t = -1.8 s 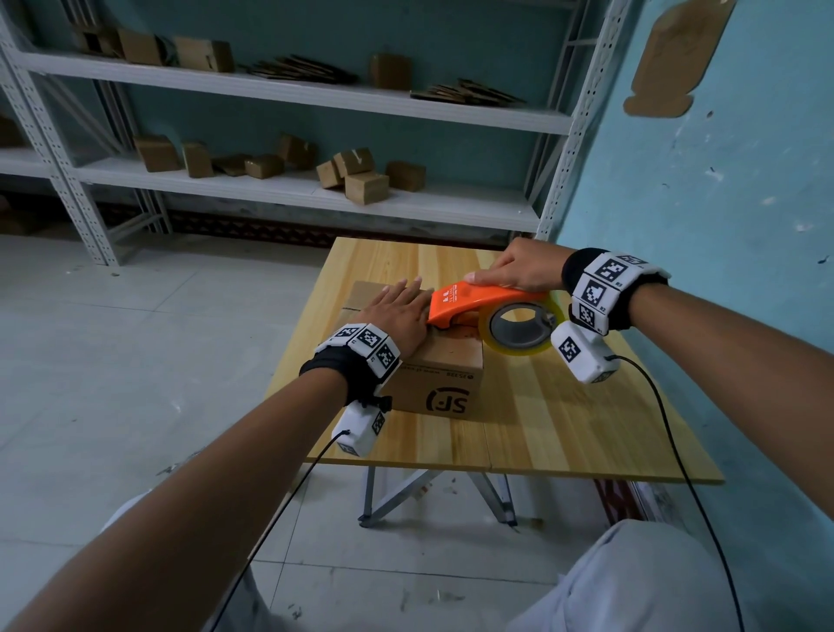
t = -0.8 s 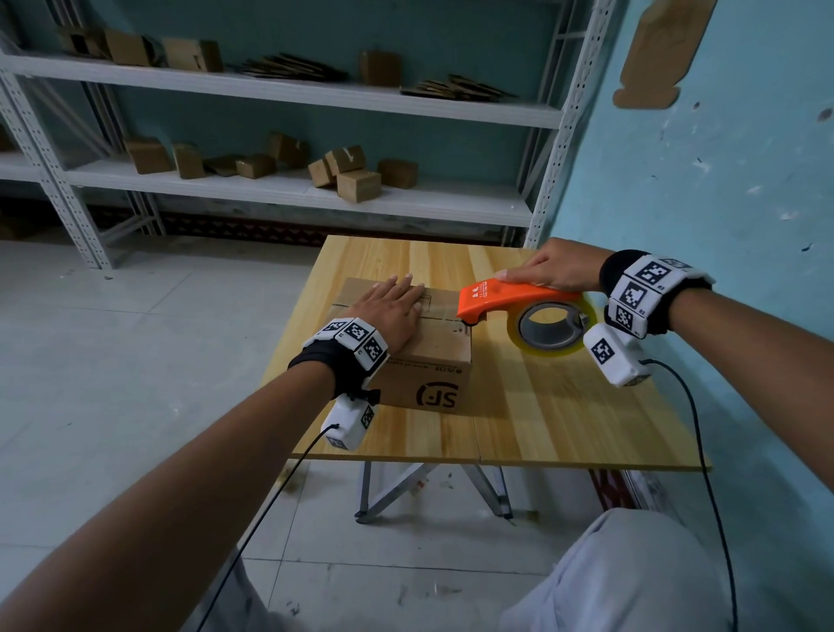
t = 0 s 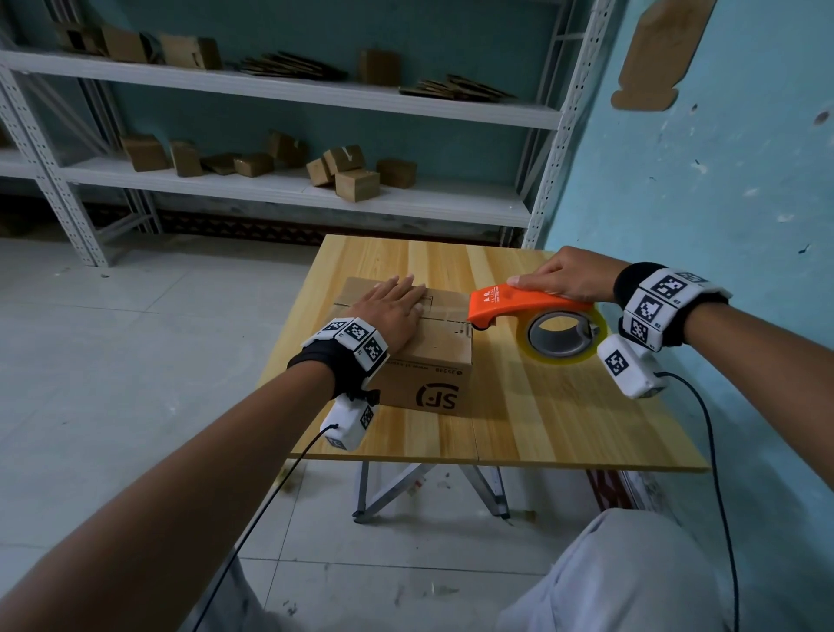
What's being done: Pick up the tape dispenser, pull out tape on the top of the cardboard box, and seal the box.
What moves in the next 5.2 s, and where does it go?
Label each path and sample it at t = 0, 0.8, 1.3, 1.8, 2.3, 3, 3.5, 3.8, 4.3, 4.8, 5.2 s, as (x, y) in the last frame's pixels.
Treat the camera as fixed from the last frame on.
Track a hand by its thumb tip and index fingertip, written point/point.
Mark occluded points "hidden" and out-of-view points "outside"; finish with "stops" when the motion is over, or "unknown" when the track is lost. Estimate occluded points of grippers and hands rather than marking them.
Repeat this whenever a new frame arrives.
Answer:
orange tape dispenser with tape roll: (537, 315) (554, 315) (558, 307) (556, 314) (535, 320) (536, 326) (538, 332) (539, 337) (550, 342) (548, 346) (555, 347)
left hand: (420, 305)/(421, 282) (423, 304)/(423, 282) (435, 303)/(437, 284) (452, 304)/(446, 286) (439, 320)/(443, 294) (445, 319)/(442, 301) (452, 315)/(452, 297) stops
right hand: (507, 277)/(531, 305) (521, 279)/(546, 307) (526, 264)/(557, 296) (525, 272)/(548, 300) (503, 278)/(529, 308) (506, 285)/(530, 313) (508, 292)/(530, 319) (512, 297)/(524, 321) (523, 303)/(531, 323) (520, 307)/(529, 326) (531, 307)/(535, 330)

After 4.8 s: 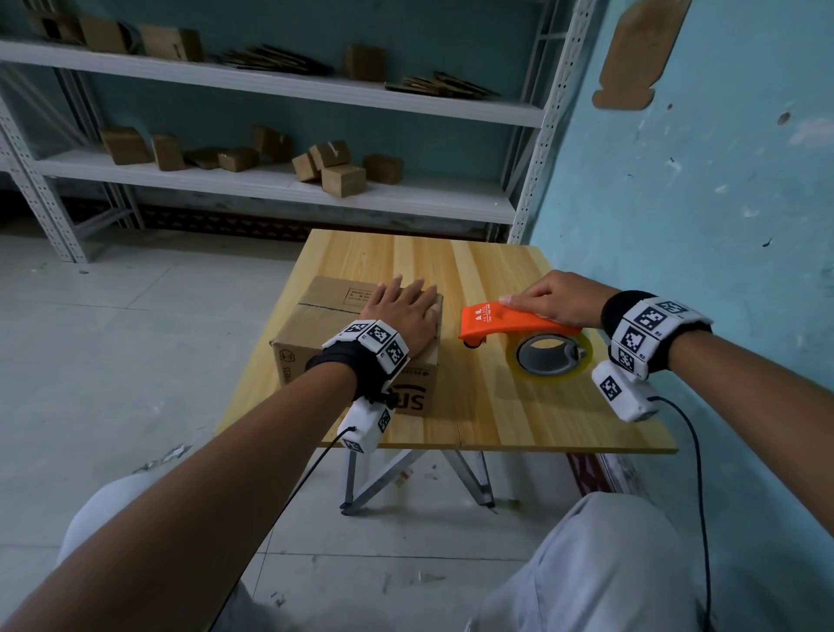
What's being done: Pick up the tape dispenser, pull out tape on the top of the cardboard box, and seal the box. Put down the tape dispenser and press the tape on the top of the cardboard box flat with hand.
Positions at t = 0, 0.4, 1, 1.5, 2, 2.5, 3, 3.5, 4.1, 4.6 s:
orange tape dispenser with tape roll: (526, 334) (533, 334) (530, 344) (516, 342) (518, 336) (519, 350) (541, 328) (496, 324) (524, 325) (524, 325)
brown SF cardboard box: (361, 343) (361, 343) (361, 343) (361, 343) (361, 343) (361, 343) (361, 343) (361, 343) (377, 327) (385, 320)
left hand: (433, 309)/(433, 287) (435, 307)/(434, 284) (436, 307)/(436, 284) (438, 308)/(436, 284) (452, 325)/(437, 284) (450, 323)/(438, 284) (451, 323)/(438, 284) (455, 322)/(443, 283) (448, 301)/(440, 271) (413, 268)/(412, 265)
right hand: (500, 296)/(510, 315) (510, 296)/(515, 319) (495, 309)/(526, 336) (475, 317)/(510, 331) (476, 315)/(511, 325) (484, 343)/(518, 327) (529, 301)/(541, 305) (491, 337)/(496, 307) (455, 296)/(442, 282) (445, 291)/(446, 285)

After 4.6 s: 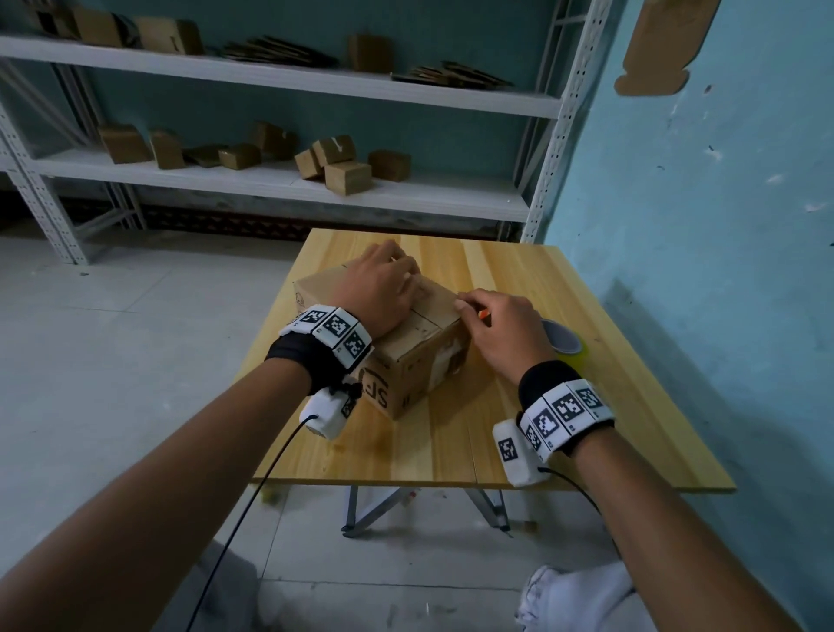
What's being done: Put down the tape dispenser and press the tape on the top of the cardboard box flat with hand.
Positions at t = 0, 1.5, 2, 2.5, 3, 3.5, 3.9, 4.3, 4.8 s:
brown SF cardboard box: (387, 334) (410, 325) (409, 324) (409, 326) (409, 325) (408, 326) (409, 340) (411, 350) (415, 359)
left hand: (420, 273)/(419, 269) (417, 332)/(415, 286) (411, 344)/(415, 286) (414, 337)/(415, 288) (413, 345)/(414, 288) (415, 317)/(418, 292) (404, 316)/(415, 305) (403, 320)/(411, 310) (403, 329)/(402, 291)
right hand: (458, 300)/(458, 293) (423, 332)/(435, 287) (422, 346)/(437, 287) (427, 335)/(437, 288) (427, 349)/(437, 288) (431, 314)/(436, 299) (422, 324)/(442, 318) (422, 326)/(437, 309) (429, 334)/(448, 285)

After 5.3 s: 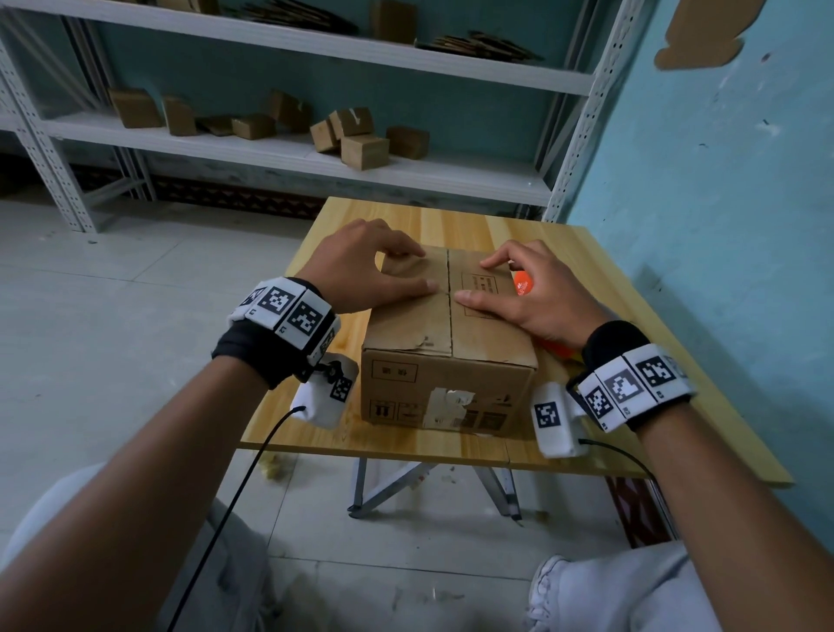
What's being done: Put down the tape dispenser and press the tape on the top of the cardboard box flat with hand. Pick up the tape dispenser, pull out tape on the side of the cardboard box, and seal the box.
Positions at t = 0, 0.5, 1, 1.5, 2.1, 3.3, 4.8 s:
orange tape dispenser with tape roll: (558, 326) (558, 326) (558, 326) (558, 326) (564, 317) (590, 261) (551, 255)
brown SF cardboard box: (448, 340) (450, 362) (449, 368) (456, 365) (432, 284) (431, 282) (447, 295)
left hand: (437, 282)/(426, 254) (434, 278)/(430, 252) (434, 277)/(433, 269) (433, 273)/(431, 266) (386, 231)/(364, 246) (433, 256)/(411, 259) (432, 240)/(456, 254)
right hand: (462, 297)/(480, 270) (462, 289)/(469, 263) (457, 287)/(454, 270) (473, 267)/(474, 253) (536, 310)/(563, 294) (601, 212)/(616, 273) (538, 200)/(559, 243)

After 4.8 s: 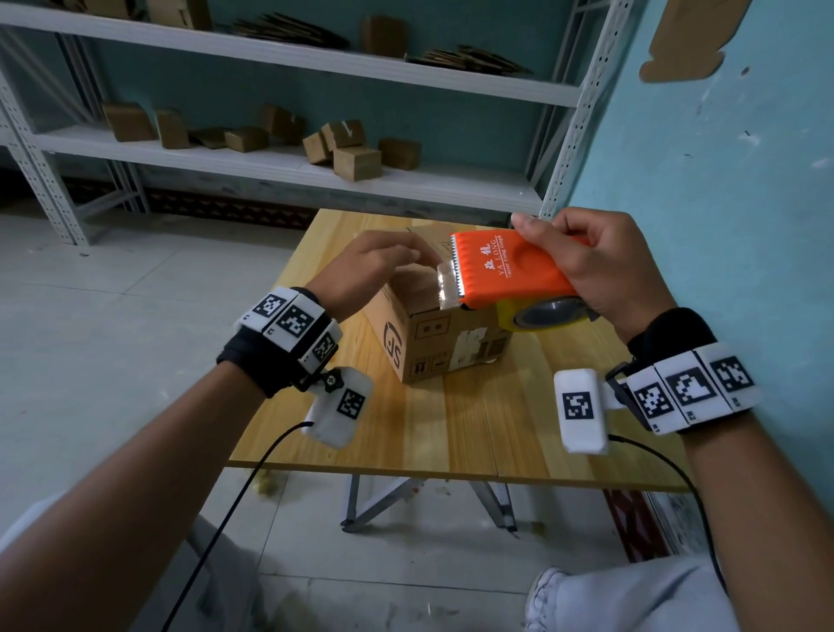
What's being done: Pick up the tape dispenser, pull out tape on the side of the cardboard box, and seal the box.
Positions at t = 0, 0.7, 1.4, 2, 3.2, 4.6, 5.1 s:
orange tape dispenser with tape roll: (521, 275) (522, 267) (528, 258) (517, 263) (520, 265) (521, 276) (519, 282)
brown SF cardboard box: (431, 309) (432, 304) (456, 312) stops
left hand: (416, 254)/(441, 268) (424, 278)/(434, 274) (425, 269)/(444, 271) (431, 213)/(451, 257) (449, 214)/(432, 276) (451, 223)/(430, 279) (445, 235)/(422, 287)
right hand: (520, 214)/(542, 256) (522, 204)/(541, 243) (524, 192)/(543, 236) (514, 198)/(540, 239) (515, 198)/(542, 242) (501, 251)/(526, 263) (494, 255)/(521, 263)

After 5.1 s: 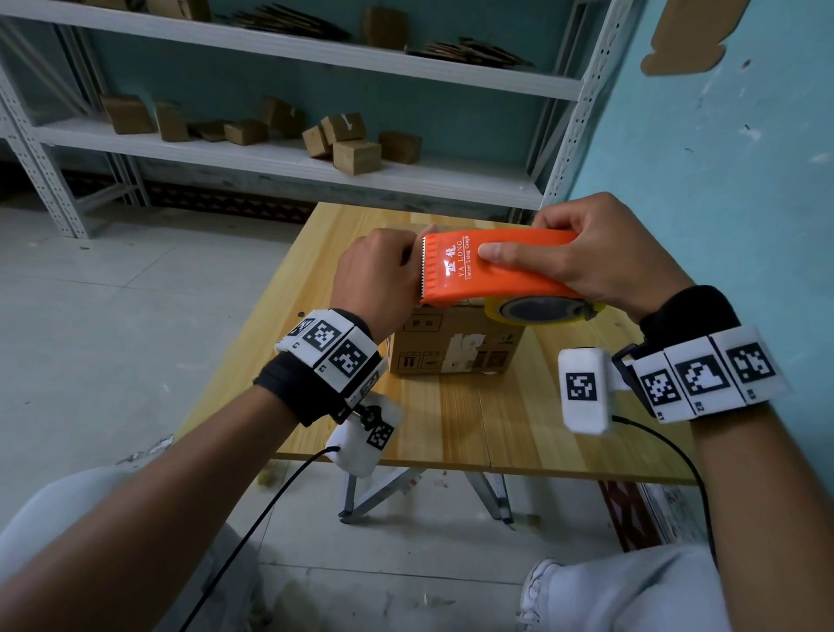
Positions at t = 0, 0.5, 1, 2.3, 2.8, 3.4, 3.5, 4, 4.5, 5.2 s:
orange tape dispenser with tape roll: (508, 274) (510, 280) (512, 284) (568, 285) (554, 278) (550, 277) (550, 278) (551, 280) stops
left hand: (439, 227)/(416, 280) (435, 234)/(416, 282) (432, 236)/(415, 285) (393, 248)/(377, 297) (386, 258)/(369, 305) (386, 263)/(371, 308) (386, 265)/(370, 309) (388, 269)/(379, 319) (390, 270)/(385, 324) (370, 276)/(385, 321)
right hand: (487, 247)/(513, 256) (490, 258)/(520, 267) (491, 261)/(525, 274) (540, 259)/(576, 275) (516, 255)/(555, 253) (508, 253)/(546, 251) (509, 254)/(545, 253) (508, 257)/(544, 254) (506, 260)/(543, 260) (510, 260)/(543, 262)

